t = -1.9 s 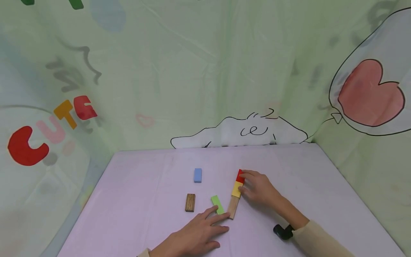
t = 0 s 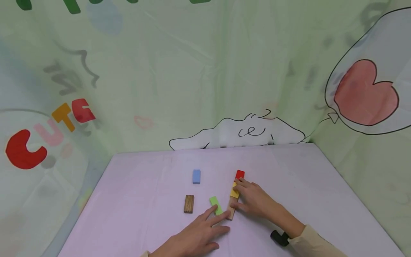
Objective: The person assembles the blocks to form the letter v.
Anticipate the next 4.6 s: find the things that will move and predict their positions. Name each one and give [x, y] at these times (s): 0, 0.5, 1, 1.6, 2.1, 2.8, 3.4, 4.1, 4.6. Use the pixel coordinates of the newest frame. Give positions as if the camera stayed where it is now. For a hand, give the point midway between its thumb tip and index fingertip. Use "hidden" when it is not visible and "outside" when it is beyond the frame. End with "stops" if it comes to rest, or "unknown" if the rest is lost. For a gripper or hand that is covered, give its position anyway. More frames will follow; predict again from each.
dark brown wooden block: [189, 204] [189, 204] [189, 204] [189, 204] [189, 204] [189, 205] [189, 201] [190, 191] [199, 190]
left hand: [234, 238] [220, 210] [202, 200] [197, 203] [196, 204] [196, 204] [195, 201] [197, 192] [205, 191]

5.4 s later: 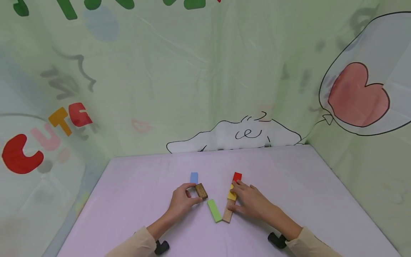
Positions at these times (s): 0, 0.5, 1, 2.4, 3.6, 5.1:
left hand: [208, 192] [212, 193] [213, 193] [214, 194] [213, 191] [200, 177]

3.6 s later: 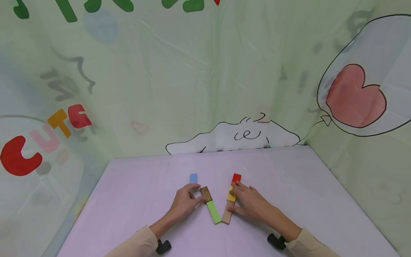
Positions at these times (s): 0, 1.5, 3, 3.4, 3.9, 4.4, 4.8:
left hand: [212, 192] [199, 179] [199, 178] [198, 176] [201, 176] [205, 179] [207, 181]

